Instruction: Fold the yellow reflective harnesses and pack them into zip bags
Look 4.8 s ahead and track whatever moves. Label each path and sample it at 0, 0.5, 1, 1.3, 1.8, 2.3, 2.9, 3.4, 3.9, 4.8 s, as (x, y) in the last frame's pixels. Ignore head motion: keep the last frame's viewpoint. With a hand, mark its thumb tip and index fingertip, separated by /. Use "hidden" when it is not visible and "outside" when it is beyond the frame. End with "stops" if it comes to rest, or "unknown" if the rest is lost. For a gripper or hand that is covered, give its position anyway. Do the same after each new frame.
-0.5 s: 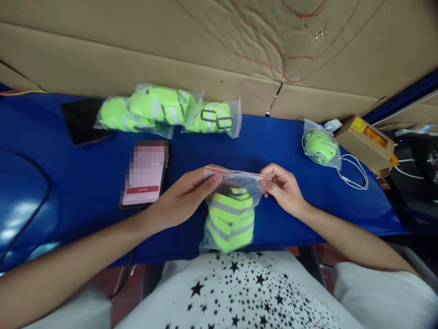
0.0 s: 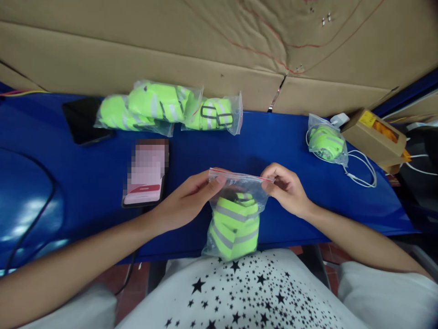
clear zip bag: (236, 208) (235, 219) (234, 220) (235, 222) (235, 224) (233, 231) (234, 227) (233, 231) (230, 237) (262, 128)
yellow reflective harness: (234, 225) (234, 230) (234, 229) (235, 231) (236, 232) (234, 239) (235, 236) (235, 237) (232, 242) (260, 125)
left hand: (231, 179)/(240, 180) (233, 190)/(244, 188) (231, 180)/(239, 187) (232, 182)/(236, 185) (231, 186)/(232, 191) (235, 194)/(233, 198) (224, 183)/(228, 186) (227, 193)/(228, 195) (230, 195)/(230, 198) (184, 140)/(191, 122)
right hand: (259, 182)/(263, 186) (254, 188)/(256, 189) (251, 192)/(251, 191) (253, 193)/(256, 194) (250, 192)/(251, 193) (240, 199)/(238, 194) (249, 193)/(250, 189) (247, 197)/(246, 195) (241, 198)/(240, 197) (291, 135)/(295, 125)

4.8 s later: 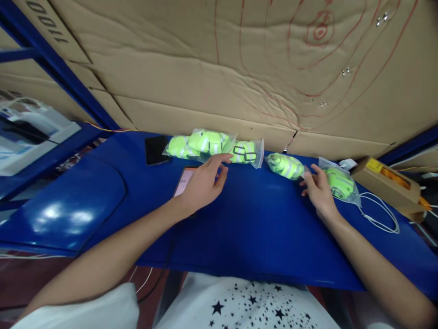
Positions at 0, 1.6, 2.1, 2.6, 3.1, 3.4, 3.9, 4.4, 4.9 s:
clear zip bag: (211, 142) (211, 142) (211, 142) (211, 142) (215, 133) (256, 139) (245, 191) (246, 188) (248, 195)
yellow reflective harness: (208, 142) (208, 142) (208, 142) (208, 142) (216, 140) (257, 148) (246, 186) stops
clear zip bag: (181, 148) (183, 148) (187, 149) (182, 134) (210, 149) stops
yellow reflective harness: (180, 147) (182, 147) (186, 148) (182, 134) (208, 149) stops
left hand: (225, 168)/(231, 157) (174, 147)/(175, 138) (188, 152)/(187, 139) (171, 126)/(175, 125) (188, 129)/(194, 123) (209, 147)/(213, 146) (253, 207)/(249, 232) (251, 207)/(251, 218) (245, 222)/(246, 232)

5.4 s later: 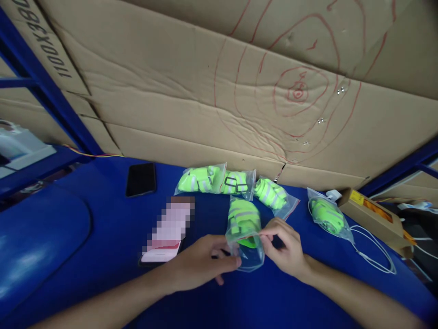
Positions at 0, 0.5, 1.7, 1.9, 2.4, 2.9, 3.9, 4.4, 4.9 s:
clear zip bag: (244, 230) (241, 228) (318, 175) (344, 185) (334, 198) stops
yellow reflective harness: (244, 221) (243, 220) (274, 267) stops
left hand: (242, 270)/(242, 262) (238, 243)/(239, 250) (243, 251)/(238, 233) (241, 248)/(239, 232) (223, 190)/(214, 191) (216, 183)/(213, 186) (219, 182)/(215, 180) (218, 186)/(215, 185) (214, 178)/(211, 180)
right hand: (260, 238)/(259, 241) (252, 205)/(250, 202) (341, 160)/(346, 149) (346, 171)/(350, 154) (264, 188)/(258, 185) (211, 182)/(222, 185) (212, 167)/(221, 176) (216, 169)/(220, 176) (219, 173)/(226, 177)

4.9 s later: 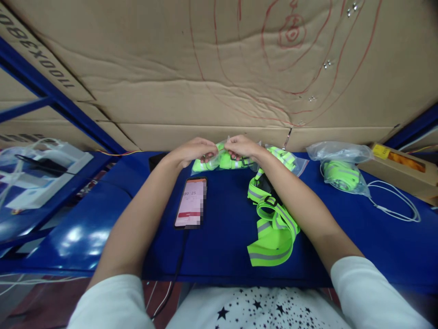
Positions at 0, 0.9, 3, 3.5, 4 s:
clear zip bag: (209, 160) (214, 129) hidden hidden (347, 144)
yellow reflective harness: (207, 162) (218, 128) hidden (326, 164) (326, 164)
left hand: (218, 154)/(215, 157) (190, 120)/(189, 123) (201, 178)/(202, 175) (200, 177)/(200, 175) (199, 174)/(198, 175)
right hand: (223, 150)/(229, 152) (237, 120)/(238, 115) unknown

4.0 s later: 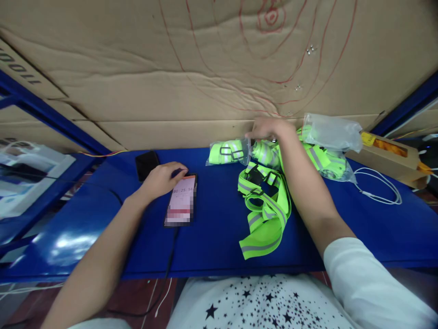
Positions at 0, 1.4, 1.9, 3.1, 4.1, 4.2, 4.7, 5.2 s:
clear zip bag: (265, 154) (265, 154) (265, 154) (265, 154) (265, 154) (265, 154) (265, 153) (256, 99)
yellow reflective harness: (265, 154) (265, 154) (265, 154) (265, 154) (265, 154) (265, 154) (264, 152) (257, 87)
clear zip bag: (229, 152) (208, 148) (205, 150) (197, 98) (255, 85) (259, 90) (228, 132) (228, 132)
yellow reflective harness: (227, 152) (208, 157) (206, 158) (199, 98) (216, 166) stops
left hand: (187, 171)/(188, 172) (212, 143)/(210, 147) (209, 144)/(208, 145) (177, 105)/(178, 108) (212, 159)/(214, 140) (212, 160)/(215, 141) (212, 151)/(212, 150) (223, 147)/(221, 145)
right hand: (244, 137)/(254, 137) (203, 138)/(210, 140) (200, 137)/(205, 140) (221, 102)/(227, 105) (279, 54)/(288, 54) (283, 66)/(284, 67) (263, 145)/(262, 139) (273, 72)/(280, 85)

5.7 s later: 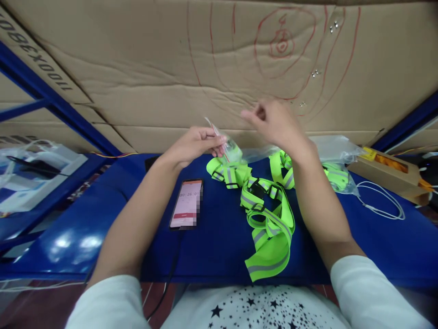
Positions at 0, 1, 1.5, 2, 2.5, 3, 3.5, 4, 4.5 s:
clear zip bag: (226, 146) (238, 157) (237, 143) (239, 125) (270, 126) (247, 119) (232, 144) (234, 153) (219, 124)
yellow reflective harness: (231, 152) (241, 167) (236, 152) (248, 124) (262, 141) (256, 157) stops
clear zip bag: (257, 153) (257, 153) (257, 153) (257, 153) (269, 150) (280, 148) (288, 146) (234, 123) (217, 120)
left hand: (232, 141)/(224, 149) (237, 152)/(236, 164) (224, 144)/(219, 153) (209, 131)/(203, 145) (226, 159)/(228, 158) (211, 120)/(216, 101) (216, 146)/(215, 126) (218, 145)/(218, 136) (203, 123)/(199, 111)
right hand: (242, 117)/(254, 125) (239, 153)/(242, 162) (247, 127)/(255, 135) unknown

